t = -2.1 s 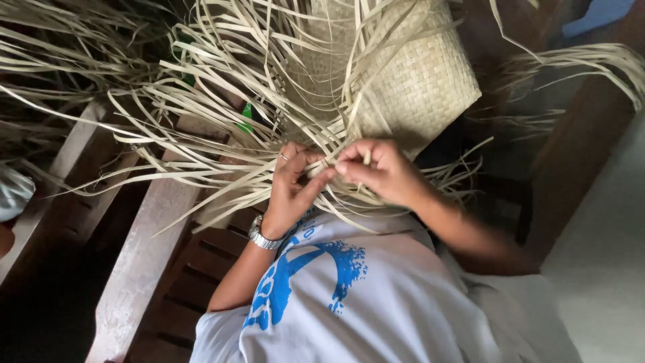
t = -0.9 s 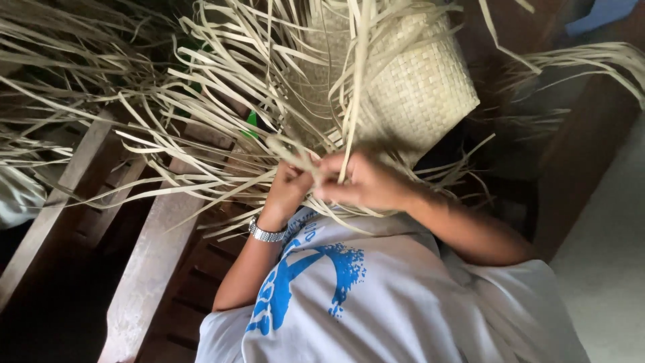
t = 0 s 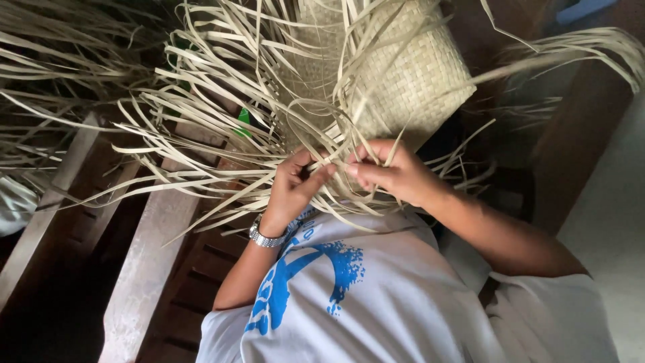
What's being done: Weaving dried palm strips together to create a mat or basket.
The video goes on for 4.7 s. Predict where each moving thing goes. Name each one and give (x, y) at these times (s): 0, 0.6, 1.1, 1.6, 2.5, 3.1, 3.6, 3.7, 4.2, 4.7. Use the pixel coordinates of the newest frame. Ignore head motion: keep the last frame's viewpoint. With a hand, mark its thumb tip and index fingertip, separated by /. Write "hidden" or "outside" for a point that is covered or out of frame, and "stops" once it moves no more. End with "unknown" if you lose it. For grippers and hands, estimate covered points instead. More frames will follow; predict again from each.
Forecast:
partly woven palm basket: (363, 83) (359, 80) (361, 80) (362, 82) (360, 77) (361, 79) (360, 77) (357, 80) (356, 69) (364, 76)
left hand: (336, 169)/(331, 166) (326, 157)/(326, 171) (311, 156)/(323, 165) (323, 160)/(323, 173) (333, 153)/(329, 182) (322, 160)/(337, 157) (337, 155)/(336, 157) (336, 159)/(329, 151) (333, 145)/(335, 138) (321, 145)/(323, 156)
right hand: (350, 170)/(350, 170) (313, 149)/(336, 152) (307, 162)/(320, 164) (346, 168)/(365, 178) (326, 135)/(336, 130) (314, 183)/(327, 182) (343, 159)/(356, 170) (346, 161)/(365, 178) (329, 138)/(351, 141) (323, 170)/(337, 160)

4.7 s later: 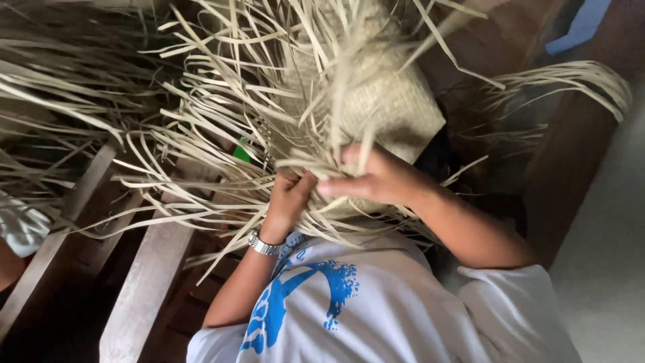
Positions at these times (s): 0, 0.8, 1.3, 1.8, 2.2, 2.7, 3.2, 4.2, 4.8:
partly woven palm basket: (348, 111) (347, 107) (335, 110) (330, 119) (323, 123) (319, 115) (317, 117) (315, 144) (321, 128)
left hand: (314, 173)/(317, 183) (200, 81)/(221, 111) (290, 197)/(294, 188) (288, 188)/(302, 185) (296, 195)/(298, 180) (300, 182)/(291, 161) (314, 175)/(265, 117) (293, 167)/(194, 138) (225, 211)/(220, 212)
right hand: (310, 193)/(323, 184) (431, 227)/(451, 200) (410, 165)/(406, 145) (407, 184)/(408, 170) (346, 169)/(334, 160) (318, 163)/(317, 160) (309, 176)/(321, 167) (306, 123)/(296, 121) (316, 142)/(306, 115)

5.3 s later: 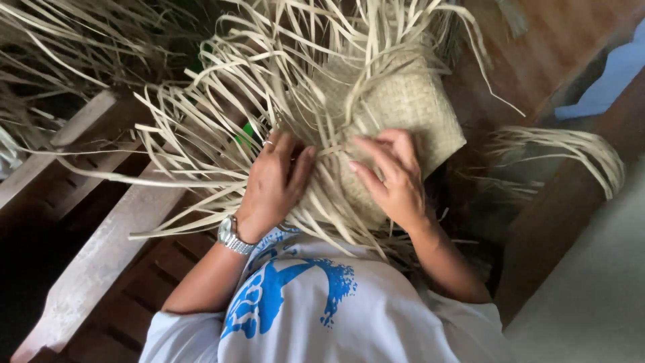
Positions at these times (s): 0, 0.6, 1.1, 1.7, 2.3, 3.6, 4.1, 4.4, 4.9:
partly woven palm basket: (361, 113) (355, 130) (357, 133) (351, 132) (347, 131) (361, 130) (369, 131) stops
left hand: (316, 152)/(305, 157) (305, 199)/(303, 195) (305, 206)/(300, 208) (307, 199)/(310, 203) (314, 200)/(317, 206) (323, 188)/(308, 204) (330, 197)/(322, 208) (336, 194)/(326, 200) (325, 176)/(334, 190)
right hand: (352, 163)/(357, 138) (420, 148)/(437, 125) (436, 143)/(454, 122) (288, 176)/(300, 173) (326, 206)/(332, 203) (348, 177)/(346, 179) (345, 200)/(341, 201) (319, 159)/(316, 157) (321, 183)/(330, 181)

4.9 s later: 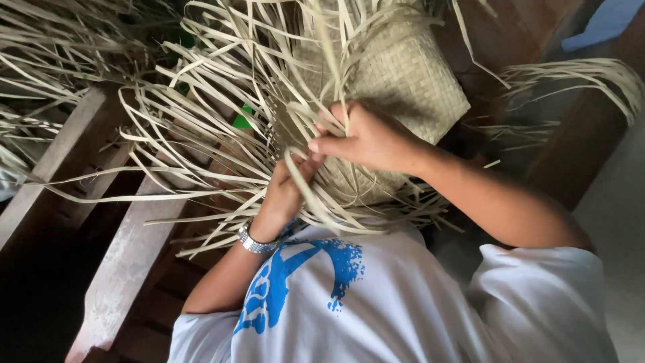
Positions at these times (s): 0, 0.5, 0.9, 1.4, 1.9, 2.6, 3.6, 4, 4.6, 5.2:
partly woven palm basket: (363, 89) (365, 92) (369, 91) (364, 87) (361, 85) (362, 89) (363, 92) (360, 90) (361, 89) (364, 105)
left hand: (322, 148)/(334, 161) (331, 161)/(322, 174) (341, 169)/(329, 177) (327, 151)/(323, 178) (330, 152)/(311, 183) (336, 155)/(312, 185) (348, 162)/(324, 178) (330, 156)/(338, 163) (338, 156)/(338, 164) (331, 141)/(321, 140)
right hand: (317, 157)/(328, 154) (347, 174)/(360, 185) (341, 150)/(341, 149) (321, 141)/(340, 141) (319, 146)/(348, 139) (303, 136)/(332, 141) (340, 136)/(341, 145) (320, 136)/(343, 138) (319, 136)/(330, 130) (379, 168)/(354, 114)

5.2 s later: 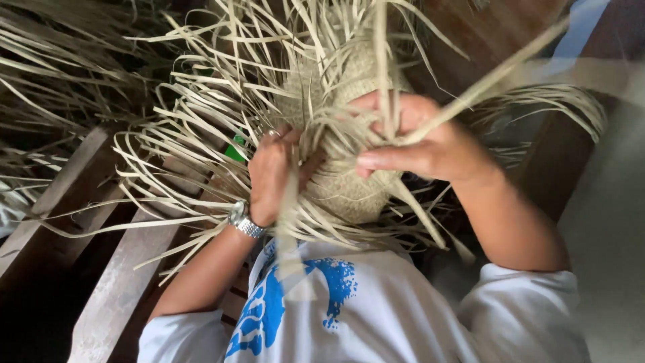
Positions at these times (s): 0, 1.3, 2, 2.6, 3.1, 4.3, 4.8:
partly woven palm basket: (343, 116) (329, 128) (354, 120) (365, 128) (345, 104) (354, 89) (359, 91)
left hand: (318, 153)/(309, 153) (284, 222)/(289, 239) (270, 130)/(281, 127) (326, 89)/(333, 90) (277, 97)/(279, 86) (328, 164)/(305, 175) (331, 165)/(306, 184)
right hand: (356, 162)/(331, 118) (376, 27)/(372, 28) (425, 56)/(420, 57) (424, 67)/(418, 62) (397, 53)/(394, 41) (422, 169)/(428, 164) (420, 180)/(416, 175)

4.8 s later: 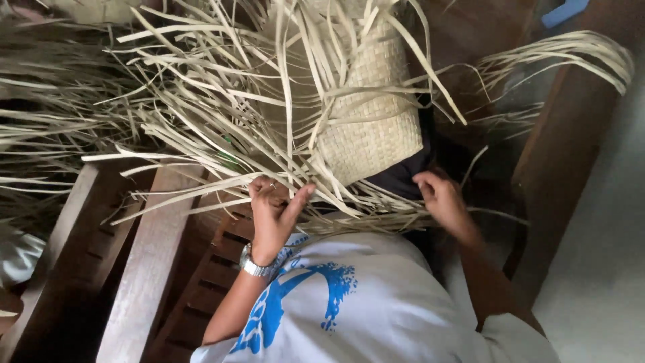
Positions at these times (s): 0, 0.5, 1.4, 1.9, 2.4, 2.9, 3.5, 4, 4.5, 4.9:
partly woven palm basket: (338, 101) (344, 100) (328, 102) (320, 110) (319, 113) (324, 111) (322, 106) (323, 105) (323, 113) (321, 124)
left hand: (313, 191)/(287, 214) (295, 182)/(291, 200) (317, 182)/(298, 197) (311, 170)/(284, 163) (315, 255)/(317, 240) (318, 185)/(304, 178) (310, 170)/(308, 168) (313, 181)/(308, 176) (198, 227)/(189, 210) (282, 188)/(279, 189)
right hand: (418, 184)/(413, 178) (406, 210)/(399, 200) (317, 169)/(314, 169) (273, 267)/(271, 272) (319, 166)/(301, 166) (322, 162)/(300, 152) (324, 160)/(307, 159) (323, 160)/(315, 166) (313, 166)/(299, 168) (305, 198)/(291, 194)

